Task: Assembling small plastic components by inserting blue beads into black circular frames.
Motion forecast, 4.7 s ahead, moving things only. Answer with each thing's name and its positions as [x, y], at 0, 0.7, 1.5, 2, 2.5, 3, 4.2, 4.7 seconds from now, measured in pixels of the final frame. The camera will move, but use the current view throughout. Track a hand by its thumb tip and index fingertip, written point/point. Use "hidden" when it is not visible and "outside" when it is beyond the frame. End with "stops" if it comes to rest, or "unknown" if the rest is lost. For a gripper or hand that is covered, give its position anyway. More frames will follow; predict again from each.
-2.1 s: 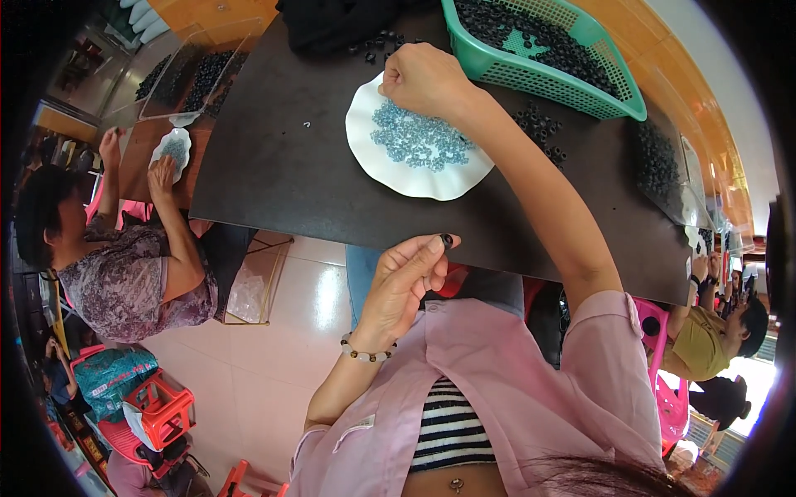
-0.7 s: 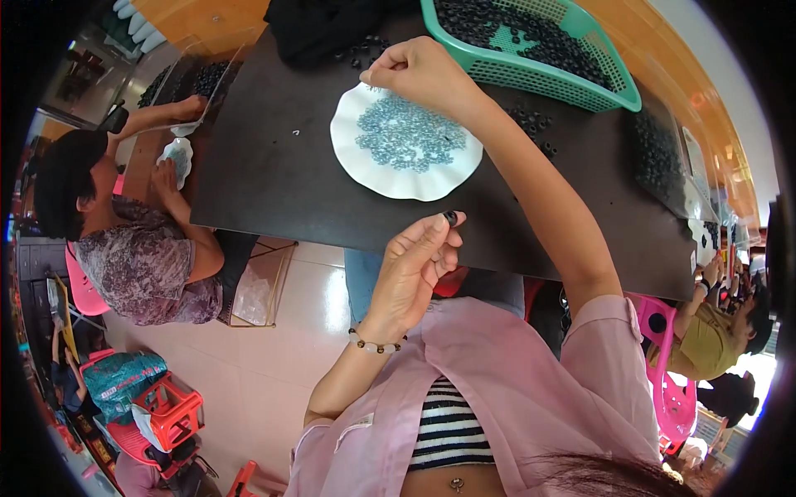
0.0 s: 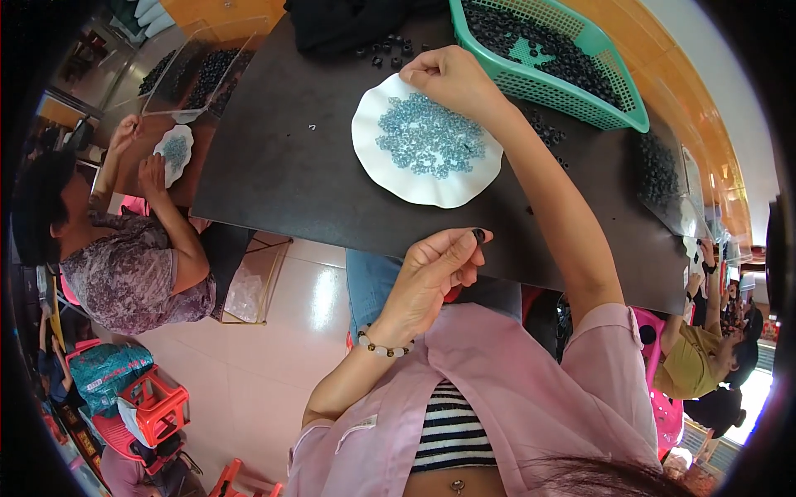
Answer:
black circular plastic frame: [479, 235] [482, 240] [479, 239] [471, 238] [528, 229] hidden hidden hidden
small bluish metal spring: hidden hidden hidden [465, 153] [548, 222] [552, 232] [540, 222] [531, 220]
tangled clump of bluish springs: hidden hidden hidden [462, 152] [545, 220] [551, 230] [536, 220] [529, 220]
left hand: [468, 236]/[486, 238] [474, 244]/[487, 243] [472, 241]/[484, 240] [464, 236]/[478, 237] [521, 223]/[531, 224] [544, 229]/[545, 228] [524, 215]/[533, 232] [517, 221]/[524, 229]
right hand: [409, 76]/[413, 77] [487, 161]/[481, 153] [472, 157]/[472, 153] [479, 164]/[476, 158] [548, 231]/[554, 218] [553, 242]/[562, 225] [545, 225]/[545, 220] [539, 220]/[535, 218]

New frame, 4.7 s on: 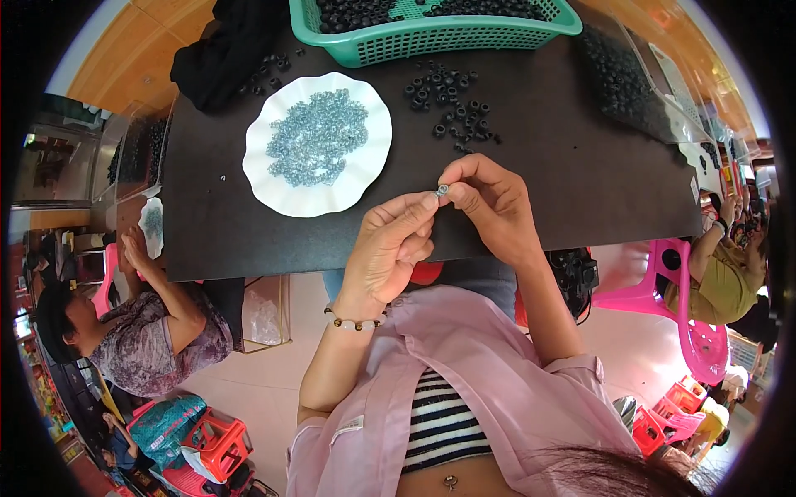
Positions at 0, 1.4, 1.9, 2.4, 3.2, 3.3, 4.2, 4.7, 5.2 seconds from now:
small bluish metal spring: [443, 190] hidden hidden [429, 186] [425, 193] [423, 191] [405, 202] [414, 197] [407, 197]
tangled clump of bluish springs: [440, 191] hidden hidden [423, 188] hidden hidden [391, 195] [397, 195] [397, 189]
left hand: [425, 198]/[442, 203] [421, 193]/[426, 203] [416, 190]/[421, 197] [406, 191]/[426, 198] [417, 200]/[421, 197] [413, 198]/[421, 199] [385, 197]/[400, 221] [390, 196]/[401, 214] [398, 196]/[408, 216]
right hand: [451, 188]/[448, 186] [435, 185]/[440, 185] [427, 180]/[430, 185] [437, 186]/[438, 179] [432, 196]/[430, 186] [430, 195]/[430, 188] [414, 198]/[410, 196] [425, 187]/[417, 186] [413, 199]/[412, 196]

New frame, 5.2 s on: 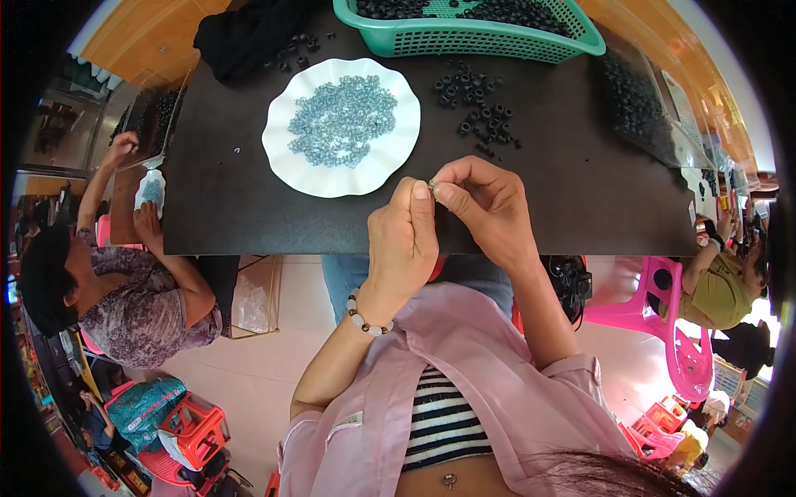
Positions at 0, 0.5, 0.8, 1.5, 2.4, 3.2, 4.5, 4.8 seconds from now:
black circular plastic frame: hidden hidden hidden hidden [432, 235] [442, 235] [436, 224] [449, 229]
small bluish metal spring: [432, 188] [425, 177] [431, 181] [445, 191] [471, 205] hidden [465, 227] [466, 223]
tangled clump of bluish springs: [425, 178] [423, 174] [441, 187] stops
left hand: [424, 186]/[429, 207] [416, 182]/[433, 204] [417, 185]/[435, 202] [430, 180]/[435, 206] [428, 211]/[457, 211] [428, 222]/[440, 194] [418, 220]/[437, 223] [431, 227]/[448, 229]
right hand: [440, 190]/[437, 188] [439, 179]/[440, 181] [448, 174]/[446, 166] [461, 194]/[465, 183] [480, 200]/[476, 177] [457, 244]/[449, 222] [471, 231]/[471, 186] [474, 223]/[473, 174]

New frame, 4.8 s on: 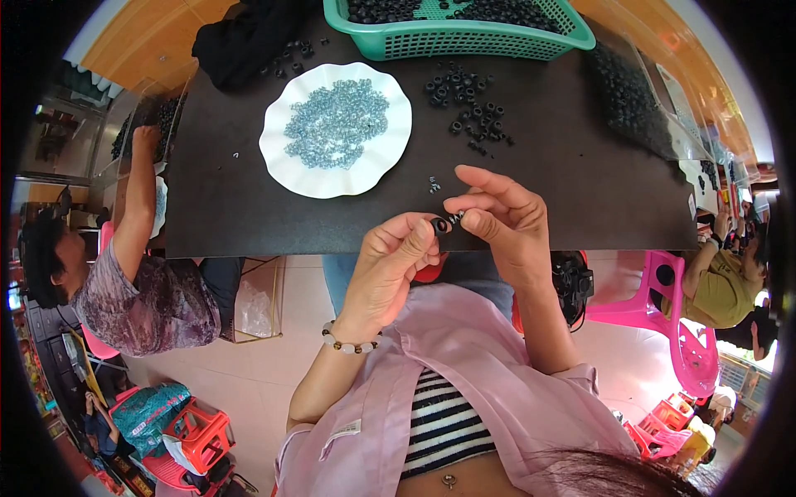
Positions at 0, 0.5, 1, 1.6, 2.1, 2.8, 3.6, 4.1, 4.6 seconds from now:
black circular plastic frame: [440, 225] [436, 225] [434, 229] [424, 225] [428, 231] [429, 237] [434, 242] [436, 267] [434, 246]
small bluish metal spring: [456, 217] [446, 223] [441, 227] [426, 225] [428, 233] [429, 238] [434, 243] [437, 268] [435, 247]
left hand: [422, 223]/[440, 225] [421, 224]/[436, 222] [422, 227]/[437, 222] [413, 226]/[434, 220] [411, 233]/[433, 217] [417, 237]/[436, 222] [412, 235]/[437, 229] [419, 262]/[438, 259] [418, 243]/[440, 245]
right hand: [463, 218]/[462, 170] [451, 226]/[452, 174] [446, 229]/[444, 183] [443, 240]/[445, 179] [434, 249]/[422, 218] [438, 248]/[422, 222] [441, 251]/[434, 229] [445, 281]/[439, 256] [470, 213]/[471, 194]

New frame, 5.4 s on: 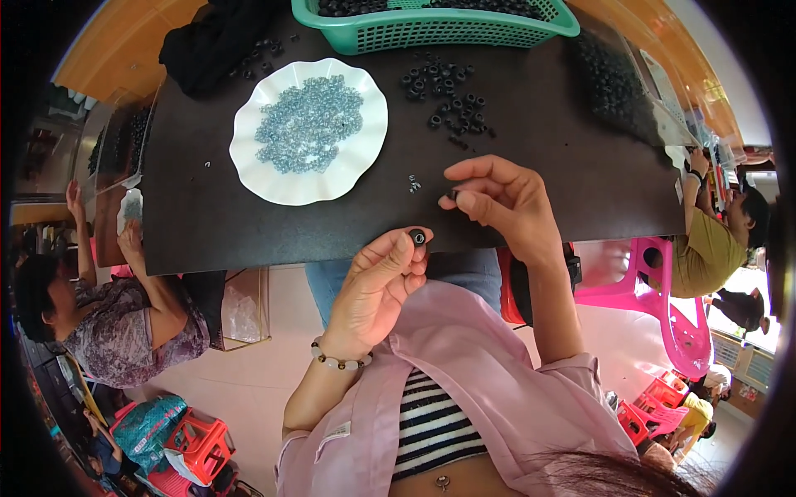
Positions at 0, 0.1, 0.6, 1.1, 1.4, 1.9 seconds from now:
black circular plastic frame: [418, 236] [419, 235] [422, 245] [422, 248] [422, 248] [425, 266]
small black plastic plug: [453, 195] [452, 211] [439, 248] [432, 253] [430, 253] [434, 268]
left hand: [399, 238]/[424, 237] [402, 237]/[426, 235] [401, 245]/[424, 243] [405, 250]/[423, 247] [406, 251]/[423, 244] [410, 263]/[423, 255]
right hand: [459, 195]/[454, 183] [461, 213]/[457, 199] [447, 253]/[448, 237] [442, 254]/[443, 242] [438, 257]/[440, 241] [436, 274]/[410, 241]

